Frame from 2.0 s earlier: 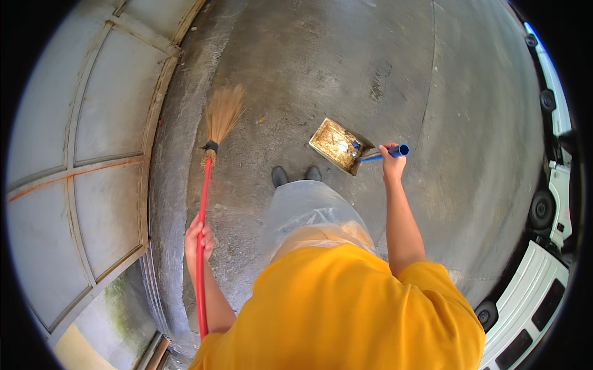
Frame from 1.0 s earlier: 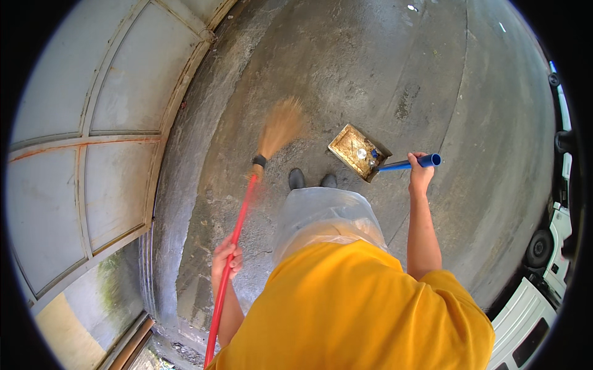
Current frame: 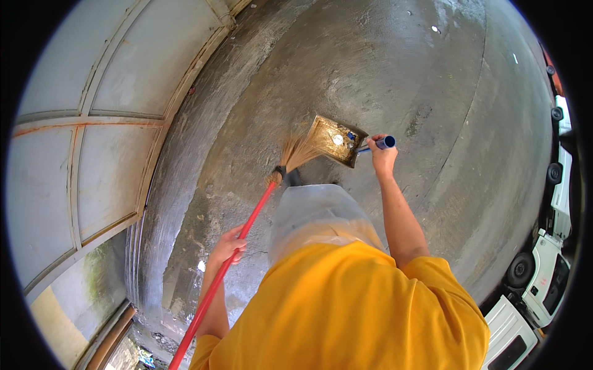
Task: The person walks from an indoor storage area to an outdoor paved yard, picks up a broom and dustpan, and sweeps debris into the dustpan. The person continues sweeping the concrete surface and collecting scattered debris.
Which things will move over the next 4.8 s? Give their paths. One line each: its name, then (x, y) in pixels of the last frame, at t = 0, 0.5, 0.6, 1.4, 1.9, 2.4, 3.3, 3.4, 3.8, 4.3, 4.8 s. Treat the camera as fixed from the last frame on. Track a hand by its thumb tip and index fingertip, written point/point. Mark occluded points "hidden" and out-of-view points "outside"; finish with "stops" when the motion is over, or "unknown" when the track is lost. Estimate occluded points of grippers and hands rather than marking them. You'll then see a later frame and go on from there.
straw broom with red handle: (272, 185) (267, 186) (257, 181) (270, 187) (235, 117) (211, 110) (162, 96) (159, 83) (125, 123) (204, 36) (186, 37)
dustpan with blue handle: (337, 142) (334, 147) (333, 147) (323, 143) (347, 127) (334, 112) (271, 21) (268, 19) (266, 14) (283, 9) outside
left hand: (246, 243)/(246, 225) (238, 247)/(241, 229) (226, 251)/(228, 233) (252, 235)/(254, 218) (222, 177)/(219, 163) (195, 163)/(196, 155) (165, 116)/(168, 117) (158, 109)/(161, 112) (131, 144)/(133, 145) (207, 56)/(207, 57) (185, 54)/(186, 63)
right hand: (369, 140)/(374, 140) (366, 146)/(373, 147) (367, 148)/(373, 149) (381, 132)/(385, 132) (430, 163)/(430, 168) (410, 120)/(411, 127) outside outside outside outside outside

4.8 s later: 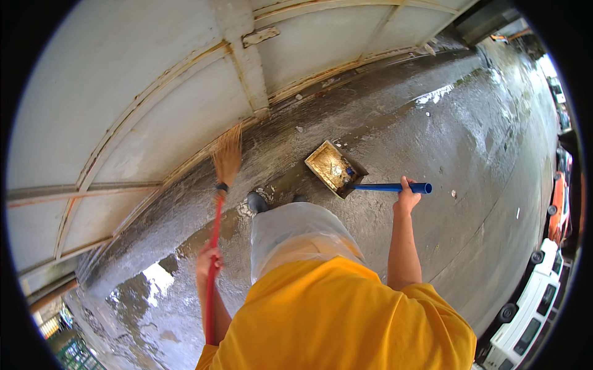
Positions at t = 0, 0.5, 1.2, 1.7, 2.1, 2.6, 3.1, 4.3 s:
straw broom with red handle: (220, 202) (250, 152) (280, 115) (302, 114) (330, 98) (328, 87) (335, 75) (349, 85)
dustpan with blue handle: (335, 169) (337, 161) (356, 134) (389, 121) (403, 113) (396, 111) stops
left hand: (220, 252)/(218, 239) (234, 211)/(233, 196) (259, 154)/(260, 148) (293, 144)/(292, 141) (319, 143)/(308, 135) (319, 121)/(312, 116) (321, 103)/(315, 98) (334, 114)/(329, 107)
right hand: (403, 178)/(405, 181) (395, 166)/(397, 170) (432, 163)/(433, 167) (435, 135)/(437, 138) (441, 122)/(442, 125) (449, 125)/(451, 128) (448, 115)/(449, 118) (443, 121)/(445, 124)

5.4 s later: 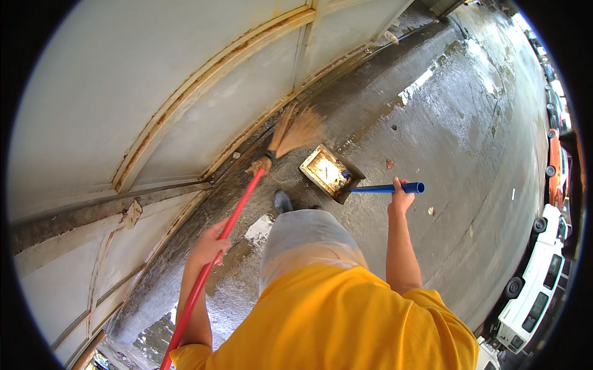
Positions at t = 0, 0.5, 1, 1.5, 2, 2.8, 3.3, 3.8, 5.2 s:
straw broom with red handle: (260, 172) (269, 184) (320, 196) (322, 205) (330, 225) (381, 192) (385, 168) (397, 161) (461, 180)
dustpan with blue handle: (331, 174) (336, 175) (359, 191) (381, 212) (389, 217) (409, 213) (418, 204) (418, 209) (449, 231)
reddish-brown leaf: (389, 164) (389, 164) (389, 164) (389, 164) (389, 164) (389, 164) (385, 193) (379, 222) (398, 235)
left hand: (228, 245)/(228, 220) (224, 259)/(225, 233) (262, 253)/(267, 229) (286, 237)/(285, 221) (296, 256)/(297, 241) (339, 209)/(341, 194) (357, 162)/(355, 158) (366, 156)/(369, 153) (460, 155)/(456, 157)
right hand: (396, 178)/(399, 181) (394, 184)/(397, 187) (416, 222)/(418, 224) (402, 223)/(404, 226) (408, 228)/(410, 231) (428, 250)/(427, 253) (426, 237)/(425, 241) (423, 239)/(423, 244) (443, 263)/(440, 265)

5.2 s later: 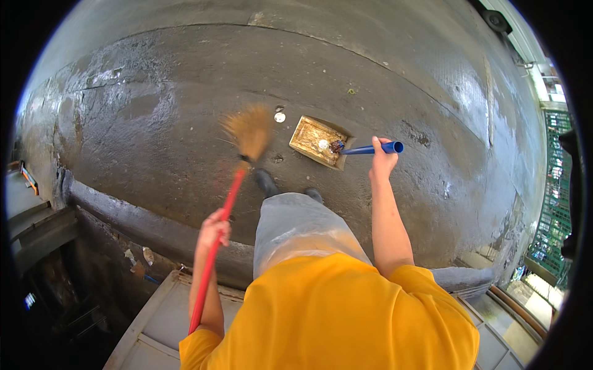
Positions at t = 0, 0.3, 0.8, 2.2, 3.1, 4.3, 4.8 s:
straw broom with red handle: (241, 172) (238, 161) (256, 172) (315, 48) (332, 88) (317, 82) (244, 76)
dustpan with blue handle: (321, 143) (320, 134) (324, 131) (382, 110) (388, 104) (390, 107) (374, 126)
round pale leaf: (280, 117) (280, 117) (280, 117) (367, 131) (369, 131) (370, 131) (369, 143)
left hand: (227, 226)/(225, 210) (196, 239)/(196, 217) (206, 233)/(211, 213) (281, 65)/(282, 66) (282, 102)/(281, 97) (276, 104)/(275, 101) (196, 142)/(197, 127)
right hand: (374, 138)/(378, 140) (376, 132)/(380, 135) (371, 131)/(375, 133) (422, 133)/(422, 141) (430, 132)/(430, 136) (425, 138)/(430, 140) (437, 169)/(443, 168)

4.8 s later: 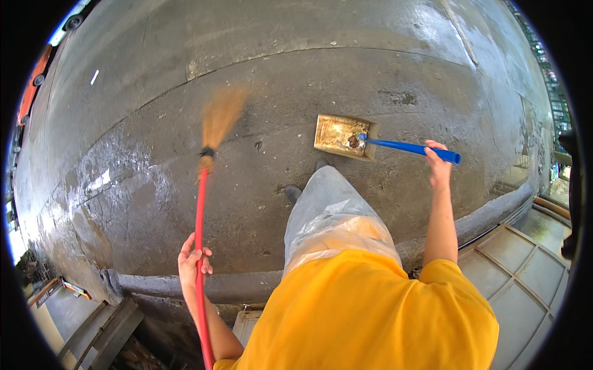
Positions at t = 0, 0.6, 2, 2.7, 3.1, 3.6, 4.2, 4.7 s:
straw broom with red handle: (204, 171) (320, 170) (288, 1) outside (214, 13) (121, 50) (98, 69) (54, 72)
dustpan with blue handle: (345, 138) (363, 138) (388, 32) (354, 11) outside outside (138, 7) (112, 7)
left hand: (202, 249)/(196, 233) (287, 245)/(282, 224) (277, 0)/outside (291, 25)/(284, 25) (236, 40)/(227, 47) (132, 63)/(131, 69) (88, 74)/(93, 82) (47, 82)/(47, 90)
right hand: (425, 150)/(430, 145) (431, 142)/(434, 145) (407, 33)/(410, 40) (410, 4)/(413, 10) outside outside outside outside

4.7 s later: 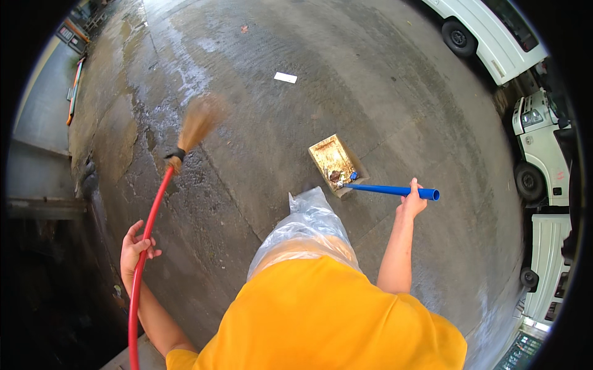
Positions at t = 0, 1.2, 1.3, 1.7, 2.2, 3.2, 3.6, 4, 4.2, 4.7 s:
straw broom with red handle: (170, 169) (293, 98) (278, 90) (298, 99) (292, 113) (264, 106) (331, 118) (316, 122) (331, 116) (228, 64)
dustpan with blue handle: (336, 166) (340, 97) (339, 94) (339, 91) (339, 88) (343, 94) (359, 93) (360, 92) (359, 92) (319, 56)
left hand: (151, 239)/(146, 221) (252, 125)/(258, 123) (236, 119)/(242, 119) (268, 129)/(270, 130) (259, 139)/(263, 138) (249, 153)/(246, 147) (320, 164)/(310, 157) (313, 156)/(304, 152) (323, 155)/(314, 151) (229, 86)/(225, 88)
right hand: (415, 178)/(414, 184) (389, 93)/(393, 97) (392, 95)/(396, 98) (379, 91)/(385, 92) (389, 93)/(394, 92) (388, 85)/(391, 83) (386, 80)/(391, 82) (390, 82)/(394, 85) (397, 74)/(399, 77) (366, 43)/(370, 46)

